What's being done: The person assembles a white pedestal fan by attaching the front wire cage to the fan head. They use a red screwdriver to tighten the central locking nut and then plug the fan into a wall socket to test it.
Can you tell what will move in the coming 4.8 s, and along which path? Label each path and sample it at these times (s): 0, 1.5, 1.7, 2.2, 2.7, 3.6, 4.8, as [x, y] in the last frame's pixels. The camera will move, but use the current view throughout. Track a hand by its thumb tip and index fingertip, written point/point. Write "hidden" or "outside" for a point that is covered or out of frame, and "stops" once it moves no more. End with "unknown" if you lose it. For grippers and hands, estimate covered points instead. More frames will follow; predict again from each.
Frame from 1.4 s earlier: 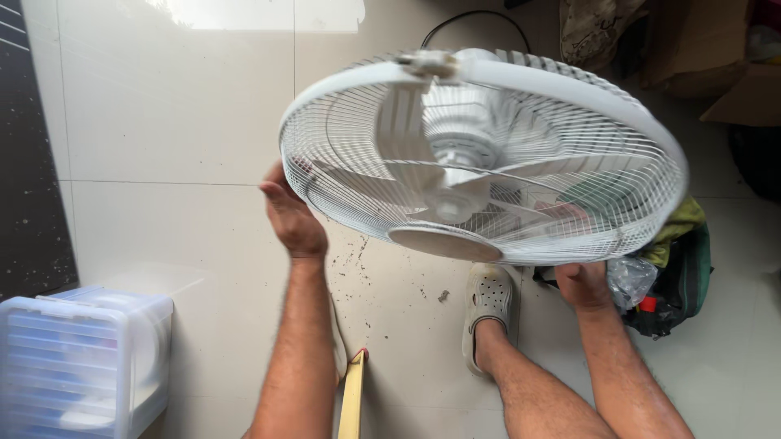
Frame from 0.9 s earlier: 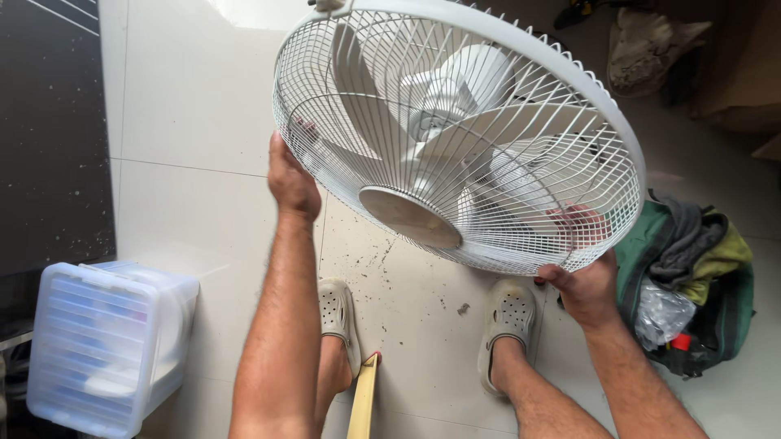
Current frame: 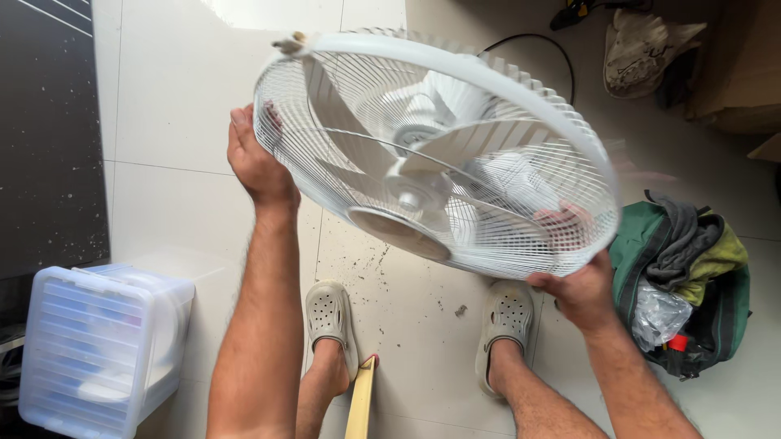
white electric fan: [433, 154] [486, 142] [468, 168] [468, 194] [480, 204] stops
red screwdriver: hidden hidden [759, 148] [666, 175] [684, 179] [633, 189] [648, 178]
left hand: [231, 116]/[270, 102] [476, 99]/[477, 60] [470, 110]/[469, 81] [476, 141]/[479, 122] [484, 146]/[483, 130] [480, 155]/[480, 139] [483, 155]/[484, 135]
right hand: [534, 282]/[559, 209] [599, 220]/[617, 200] outside [764, 224]/[777, 178] [764, 242]/[777, 194] [738, 191]/[680, 163] outside/[755, 159]

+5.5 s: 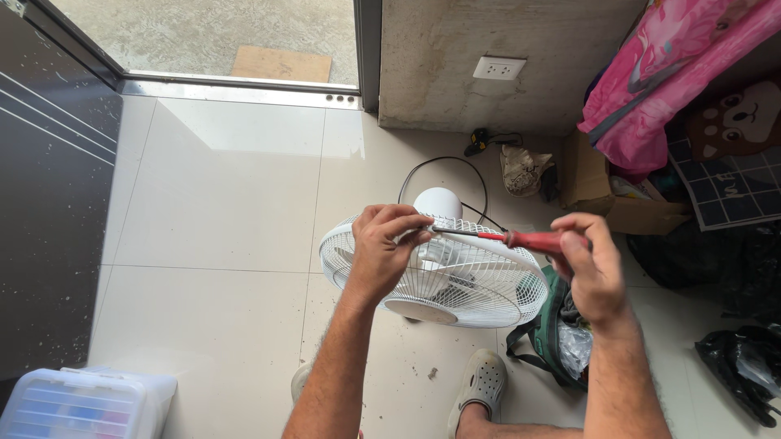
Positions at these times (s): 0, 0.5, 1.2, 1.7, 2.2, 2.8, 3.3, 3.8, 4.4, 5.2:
white electric fan: [434, 263] [433, 262] [433, 261] [433, 259] [432, 257] [425, 262] [429, 259] [437, 253] [438, 243] [450, 244]
red screwdriver: [517, 240] [515, 239] [515, 239] [515, 238] [517, 234] [588, 263] [543, 271] [561, 269] [562, 255] [576, 264]
left hand: [432, 236]/[431, 225] [430, 235]/[428, 227] [432, 235]/[429, 227] [431, 233]/[429, 224] [434, 232]/[431, 223] [388, 232]/[346, 198] [346, 283]/[351, 284] [335, 287]/[357, 282] [372, 294]/[381, 283] [416, 312]/[429, 298]
right hand: [568, 235]/[558, 224] [560, 256]/[560, 231] [564, 240]/[555, 228] [561, 233]/[549, 239] [565, 222]/[551, 235] [640, 240]/[638, 233] [503, 300]/[516, 241] [520, 286]/[529, 235] [526, 274]/[532, 229] [544, 282]/[551, 242]

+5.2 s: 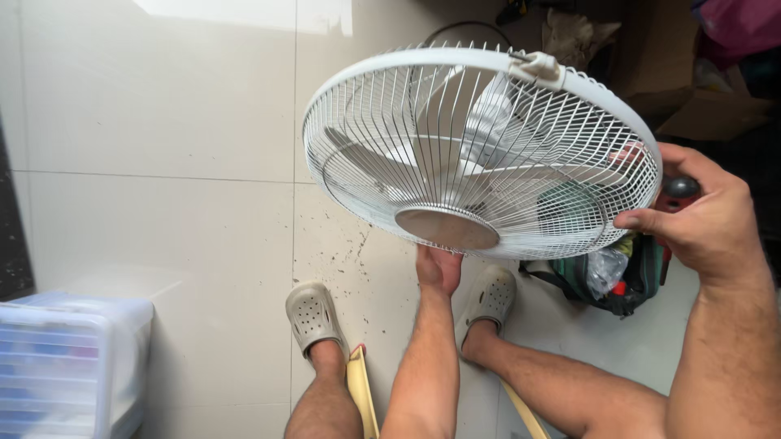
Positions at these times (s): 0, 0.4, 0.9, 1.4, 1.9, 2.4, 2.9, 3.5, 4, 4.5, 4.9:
white electric fan: [476, 152] [475, 155] [482, 146] [484, 142] [464, 152] [460, 161] [483, 172] [481, 158] [469, 169] [472, 165] [462, 167]
red screwdriver: [675, 195] [670, 203] [679, 200] [676, 204] [638, 235] hidden hidden [421, 277] [493, 288] stops
left hand: [420, 233]/[435, 216] [394, 243]/[414, 215] [396, 241]/[418, 221] [394, 236]/[411, 224] [392, 237]/[415, 217] [390, 242]/[403, 219] [341, 218]/[361, 198] [339, 221]/[360, 221] [306, 182]/[320, 176] [326, 174]/[339, 160] [311, 163]/[327, 149]
right hand: [618, 217]/[638, 159] [612, 230]/[635, 162] [621, 223]/[648, 168] [611, 222]/[636, 164] [626, 188]/[613, 188] [480, 257]/[480, 241] [449, 262]/[453, 267] [422, 253]/[427, 246] [529, 250]/[508, 252] [537, 241]/[507, 244] [530, 242]/[502, 246]

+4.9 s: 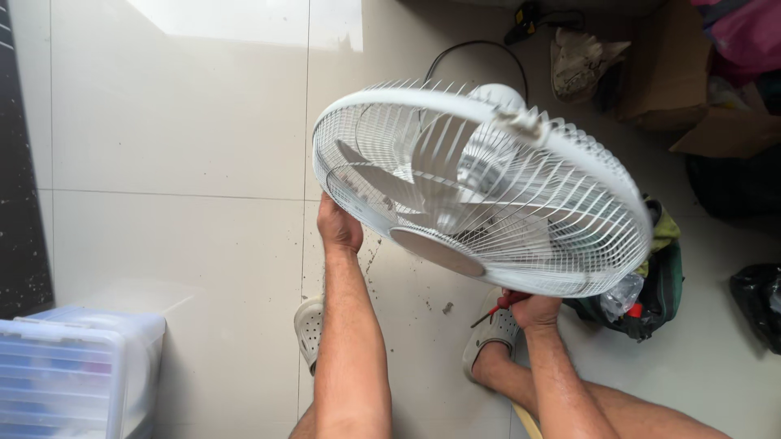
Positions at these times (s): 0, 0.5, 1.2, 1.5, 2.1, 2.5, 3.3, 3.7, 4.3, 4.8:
white electric fan: [478, 189] [487, 189] [467, 206] [467, 206] [460, 217] [446, 222] [447, 259] [459, 273] [435, 238] [406, 171]
red screwdriver: [508, 300] [511, 299] [564, 312] [620, 329] [319, 194] [328, 172] [340, 187] [346, 187] [338, 183] [306, 236]
left hand: [327, 183]/[342, 168] [296, 168]/[337, 145] [353, 215]/[350, 211] [496, 329]/[473, 273] [369, 224]/[367, 229] [378, 200]/[373, 216] [386, 208]/[385, 222] [395, 211]/[385, 211] [369, 212]/[377, 190] [324, 260]/[346, 241]
right hand: [547, 260]/[517, 263] [560, 258]/[523, 255] [602, 258]/[603, 256] [652, 276]/[649, 260] [491, 223]/[582, 115] [429, 206]/[475, 79] [441, 278]/[490, 191] [470, 289]/[513, 157] [450, 196]/[516, 77] [410, 132]/[488, 17]

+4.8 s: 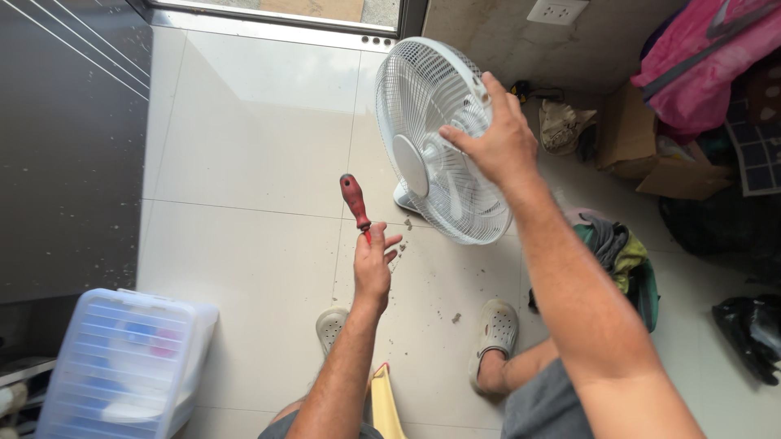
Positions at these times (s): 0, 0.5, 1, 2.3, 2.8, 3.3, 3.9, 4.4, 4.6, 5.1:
white electric fan: [442, 143] [459, 171] [459, 171] [469, 148] [472, 141] stops
red screwdriver: [359, 212] [415, 221] [491, 274] [591, 179] [588, 238] [506, 264] [520, 263] [393, 197] [409, 206] [417, 198]
grey and yellow-green cloth: [619, 250] [619, 250] [619, 250] [619, 250] [619, 250] [615, 243] [562, 261] [431, 181] [447, 214] [459, 200]
left hand: [372, 226]/[384, 223] [417, 249]/[426, 250] [480, 299]/[471, 274] [387, 183]/[378, 184] [528, 274]/[517, 236] [506, 277]/[501, 272] [543, 281]/[551, 259] [400, 210]/[390, 180] [407, 223]/[406, 189] [418, 212]/[414, 180]
right hand: [441, 135]/[489, 74] [502, 213]/[536, 170] [515, 257]/[507, 254] [566, 202]/[558, 159] [619, 194]/[616, 198] [589, 252]/[631, 256] [543, 297]/[571, 255] [425, 211]/[417, 192] [430, 226]/[423, 211] [466, 228]/[448, 216]

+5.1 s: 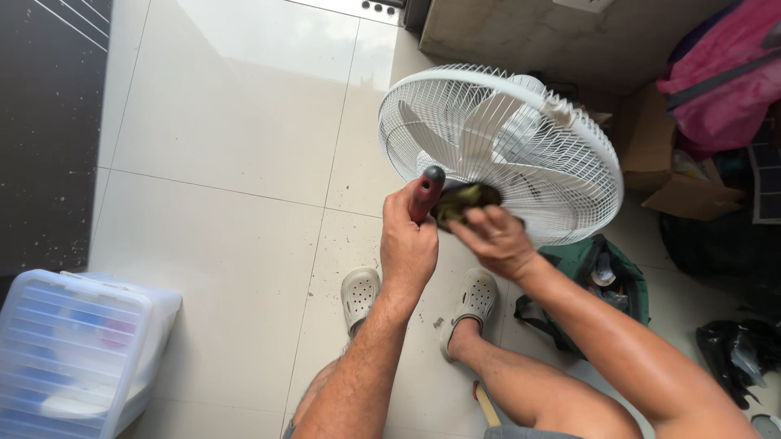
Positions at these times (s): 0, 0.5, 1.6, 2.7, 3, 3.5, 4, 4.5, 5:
white electric fan: [500, 151] [500, 151] [500, 151] [500, 151] [500, 151] [500, 151] [500, 151] [484, 110] [479, 112]
red screwdriver: [423, 199] [421, 190] [469, 225] hidden hidden [419, 238] [413, 210] [408, 178] [401, 142]
grey and yellow-green cloth: [469, 202] [495, 203] [603, 274] hidden hidden hidden hidden hidden hidden
black power plug with cord: hidden hidden hidden [535, 180] [552, 133] [552, 43] outside [545, 20] [545, 15]
left hand: [424, 215]/[422, 178] [425, 213]/[421, 177] [467, 235]/[466, 231] [437, 285]/[443, 279] [455, 279]/[460, 270] [486, 251]/[490, 233] [457, 233]/[450, 223] [483, 163]/[483, 134] [482, 162]/[484, 140]
right hand: [471, 232]/[453, 218] [492, 244]/[482, 235] [604, 284]/[612, 259] [521, 205]/[521, 191] [531, 142]/[546, 133] [546, 43]/[551, 30] outside [541, 29]/[537, 41] [537, 16]/[534, 34]

